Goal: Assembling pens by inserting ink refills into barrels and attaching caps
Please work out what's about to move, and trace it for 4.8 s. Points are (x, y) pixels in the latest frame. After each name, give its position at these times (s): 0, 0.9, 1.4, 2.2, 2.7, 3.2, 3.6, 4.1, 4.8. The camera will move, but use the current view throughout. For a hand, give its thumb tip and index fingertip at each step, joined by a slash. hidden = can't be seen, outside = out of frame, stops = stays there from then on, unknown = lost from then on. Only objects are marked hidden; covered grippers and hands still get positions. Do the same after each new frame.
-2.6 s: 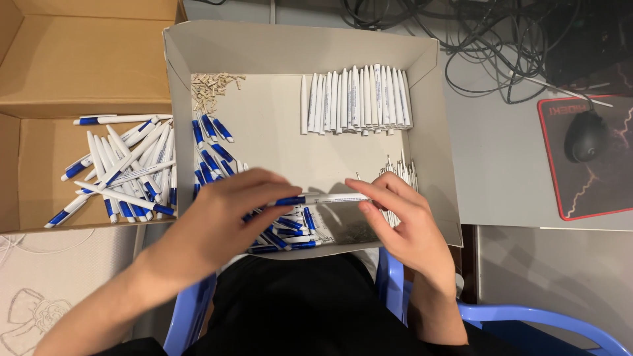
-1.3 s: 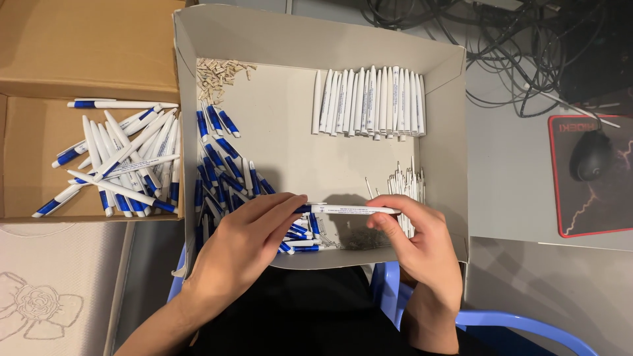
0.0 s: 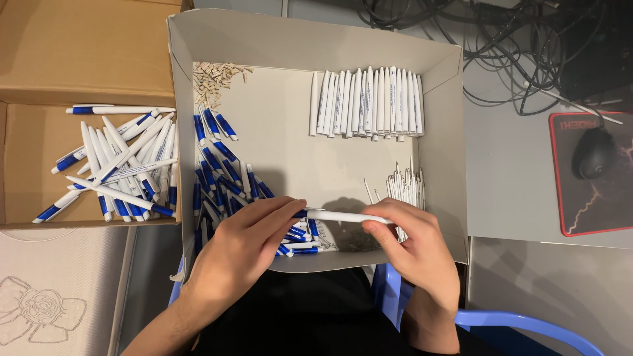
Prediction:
white pen with blue cap: (334, 216) (331, 214) (331, 215) (331, 215) (331, 217) (328, 214) (328, 222) (90, 174) (126, 160)
left hand: (288, 227)/(301, 202) (288, 228)/(300, 200) (288, 229)/(300, 202) (290, 229)/(300, 202) (290, 229)/(299, 204) (290, 227)/(298, 205) (290, 236)/(301, 211) (83, 195)/(56, 189) (105, 190)/(68, 164)
right hand: (366, 222)/(363, 221) (359, 230)/(357, 209) (361, 229)/(355, 211) (365, 223)/(358, 216) (362, 227)/(356, 217) (358, 234)/(355, 213) (363, 226)/(360, 226) (403, 225)/(394, 211) (384, 228)/(384, 241)

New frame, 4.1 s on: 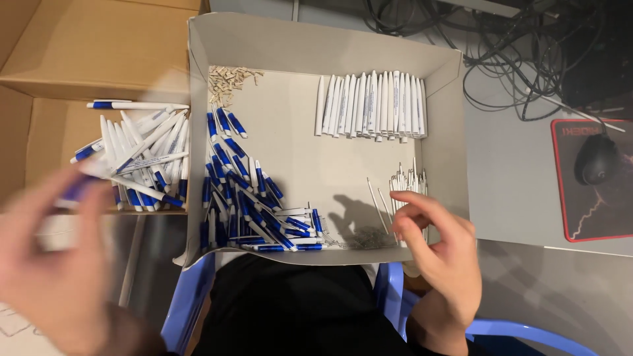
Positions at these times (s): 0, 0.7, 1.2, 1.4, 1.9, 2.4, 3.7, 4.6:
white pen with blue cap: (107, 158) (139, 151) (128, 132) stops
thin white ink refill: hidden hidden hidden hidden (408, 203) (394, 202) (397, 197) (393, 200)
small metal spring: hidden hidden hidden hidden hidden hidden (365, 174) (372, 188)
left hand: (100, 176)/(76, 168) (119, 176)/(87, 150) (302, 190)/(299, 187) (344, 183)/(345, 179) (365, 174)/(361, 180) (372, 169)/(370, 172) (350, 165)/(354, 167) (365, 179)/(364, 183)
right hand: (403, 217)/(394, 202) (385, 221)/(385, 235) (394, 210)/(391, 209) (411, 199)/(405, 208) (406, 198)/(400, 203) (396, 205)/(392, 208) (407, 204)/(395, 204) (403, 206)/(394, 206)

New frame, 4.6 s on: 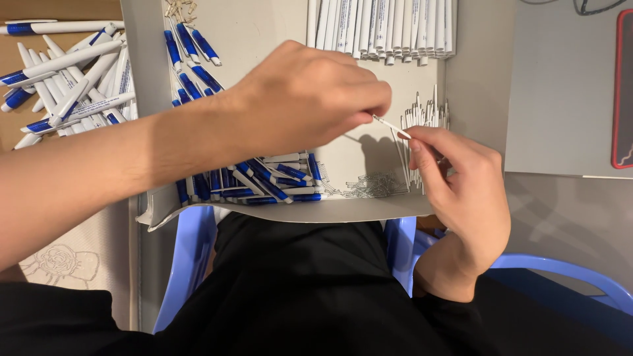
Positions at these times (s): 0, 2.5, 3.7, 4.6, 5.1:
thin white ink refill: (404, 133) (411, 151) (409, 152) (395, 148) (409, 162)
small metal spring: (377, 119) (392, 139) (390, 140) hidden hidden
white pen barrel: (313, 18) (313, 18) (325, 13) (338, 133) (369, 152)
left hand: (367, 107)/(366, 112) outside (303, 39)/(299, 39) (343, 132)/(339, 124) (368, 154)/(371, 147)
right hand: (417, 141)/(405, 142) (408, 151)/(398, 153) (408, 153)/(399, 154) (406, 154)/(396, 150) (404, 161)/(408, 133)

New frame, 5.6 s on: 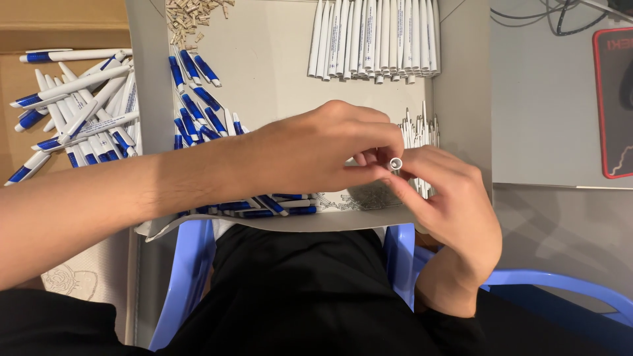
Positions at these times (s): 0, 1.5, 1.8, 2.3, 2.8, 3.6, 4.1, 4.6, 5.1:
white pen barrel: (394, 165) (386, 166) (385, 168) (375, 162) (347, 165) (351, 176) (353, 179) (365, 163) (367, 168)
left hand: (384, 168)/(385, 171) (181, 24)/(189, 36) (181, 33)/(195, 54) (263, 67)/(271, 58) (333, 142)/(311, 166) (338, 144)/(325, 176) (321, 147)/(337, 167) (297, 163)/(289, 155) (304, 160)/(295, 153)
right hand: (385, 174)/(399, 181) (386, 173)/(395, 180) (384, 173)/(394, 181) (378, 165)/(389, 179) (353, 170)/(357, 168) (352, 177)/(353, 172) (352, 179)/(352, 168) (363, 162)/(362, 162) (363, 165)/(362, 163)

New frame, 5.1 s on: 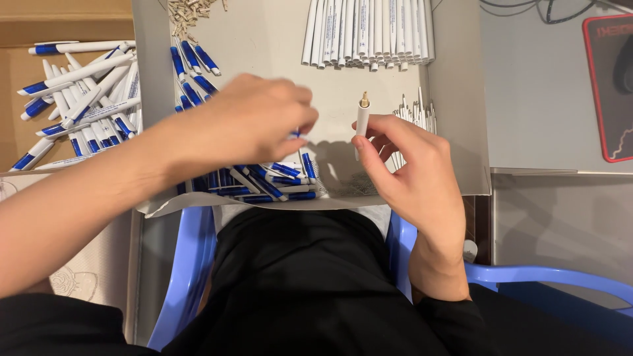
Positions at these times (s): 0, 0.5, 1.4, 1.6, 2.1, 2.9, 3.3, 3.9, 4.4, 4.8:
white pen barrel: (361, 129) (396, 126) (366, 127) (367, 127) (364, 130) (363, 128) (363, 128) (355, 138) (355, 141) (362, 155)
small beige click plunger: (364, 100) (364, 113) (330, 127) (330, 127) (327, 130) hidden hidden hidden hidden hidden
blue pen cap with white clip: (296, 133) (296, 137) (296, 128) (296, 129) (295, 131) (303, 132) (307, 133) (302, 140) (298, 141) (305, 157)
left hand: (302, 142)/(293, 136) (270, 148)/(275, 130) (278, 135)/(282, 125) (278, 137)/(282, 127) (275, 139)/(281, 129) (282, 139)/(290, 131) (291, 142)/(294, 131) (300, 146)/(305, 138) (297, 150)/(301, 136) (301, 168)/(305, 156)
right hand: (359, 139)/(358, 137) (402, 130)/(385, 117) (386, 128)/(363, 118) (387, 128)/(363, 117) (384, 130)/(361, 121) (383, 129)/(359, 118) (380, 133)/(358, 116) (370, 140)/(356, 134) (367, 146)/(362, 138) (375, 161)/(366, 153)

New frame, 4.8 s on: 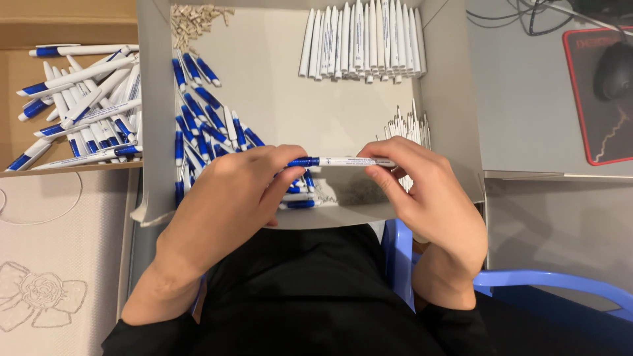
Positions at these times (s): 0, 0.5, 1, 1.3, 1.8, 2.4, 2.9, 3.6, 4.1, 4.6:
white pen barrel: (358, 161) (361, 133) (359, 129) (357, 131) (358, 134) stops
blue pen cap with white clip: (302, 162) (307, 127) (304, 127) (303, 127) stops
left hand: (298, 172)/(302, 162) (305, 131)/(306, 125) (300, 130)/(305, 122) (300, 132)/(306, 122) (300, 133)/(308, 125) stops
right hand: (371, 167)/(362, 160) (374, 145)/(361, 126) (373, 137)/(368, 121) (378, 133)/(375, 134) (375, 136)/(371, 136) (374, 139)/(372, 141) (374, 140)/(370, 141) (372, 143)/(369, 141) (369, 148)/(368, 140) (372, 145)/(369, 134)

